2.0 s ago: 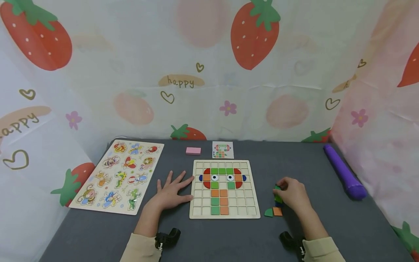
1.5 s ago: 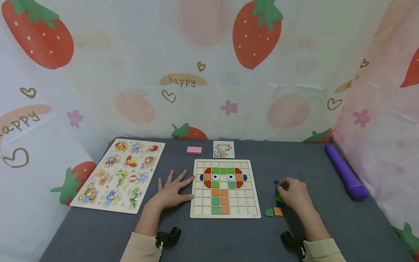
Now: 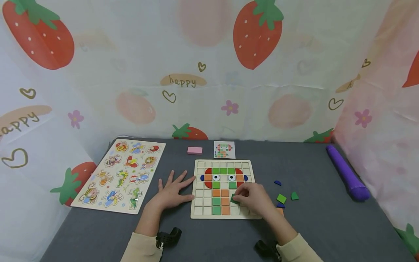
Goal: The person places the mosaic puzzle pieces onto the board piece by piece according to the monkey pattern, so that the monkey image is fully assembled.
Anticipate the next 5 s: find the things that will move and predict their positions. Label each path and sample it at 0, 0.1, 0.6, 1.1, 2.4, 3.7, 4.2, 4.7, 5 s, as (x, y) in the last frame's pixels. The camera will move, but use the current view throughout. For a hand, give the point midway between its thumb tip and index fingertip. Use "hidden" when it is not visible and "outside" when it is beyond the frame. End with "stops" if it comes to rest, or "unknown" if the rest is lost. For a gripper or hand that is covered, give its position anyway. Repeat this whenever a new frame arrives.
light green square tile: (282, 199) (282, 199) (282, 199) hidden (269, 190) (208, 200) stops
right hand: (230, 193) (229, 194) (230, 195) (257, 187) (263, 189) (205, 194) (206, 195) (226, 189) (246, 185)

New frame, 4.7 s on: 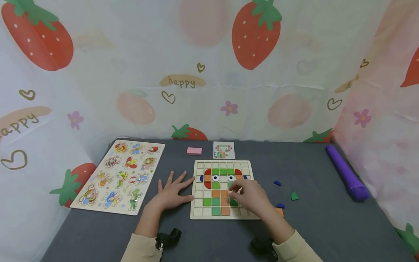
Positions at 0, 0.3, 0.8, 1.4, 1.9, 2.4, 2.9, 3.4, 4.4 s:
green quarter-circle tile: (295, 196) (295, 196) (294, 196) (294, 195) (281, 187) (245, 191) (216, 189) (208, 194) (208, 194)
right hand: (225, 189) (245, 186) (278, 184) (284, 192) (273, 185) (242, 186) (214, 184) (205, 187) (213, 185)

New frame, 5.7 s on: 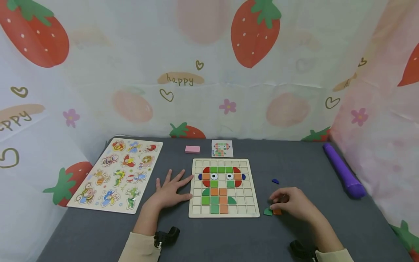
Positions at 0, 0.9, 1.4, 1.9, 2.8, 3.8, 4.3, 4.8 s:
orange square tile: (277, 211) (266, 199) (240, 191) (214, 199) (205, 209) stops
right hand: (262, 198) (259, 196) (235, 188) (211, 194) (202, 203) (232, 192) (245, 195) (256, 202)

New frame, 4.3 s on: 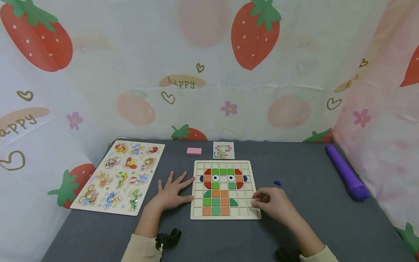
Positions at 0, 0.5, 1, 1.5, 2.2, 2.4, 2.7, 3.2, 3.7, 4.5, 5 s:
green quarter-circle tile: hidden hidden (266, 209) (252, 190) (220, 196) (211, 200) (202, 205) (198, 211) stops
right hand: (247, 197) (258, 203) (260, 204) (245, 187) (216, 191) (208, 195) (199, 199) (194, 204) (200, 198) (224, 185) (250, 178)

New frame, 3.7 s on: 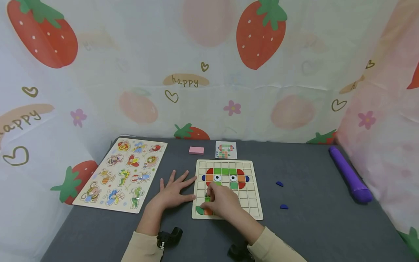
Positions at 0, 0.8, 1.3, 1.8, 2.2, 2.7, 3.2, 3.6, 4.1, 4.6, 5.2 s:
blue semicircle tile: (280, 184) (280, 184) (279, 183) (278, 183) (278, 182) (263, 185) (241, 188) (223, 193) (204, 201) (198, 201) (197, 201)
right hand: (202, 197) (226, 184) (252, 178) (267, 177) (268, 179) (257, 180) (239, 182) (219, 187) (202, 193) (196, 195) (195, 195)

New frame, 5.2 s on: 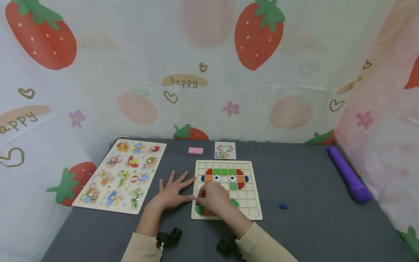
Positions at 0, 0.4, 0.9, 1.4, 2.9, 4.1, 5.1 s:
blue semicircle tile: (283, 207) (283, 207) (283, 207) (283, 207) (282, 204) (261, 189) (221, 188)
right hand: (195, 195) (196, 195) (206, 189) (228, 184) (270, 195) (256, 184) (217, 181)

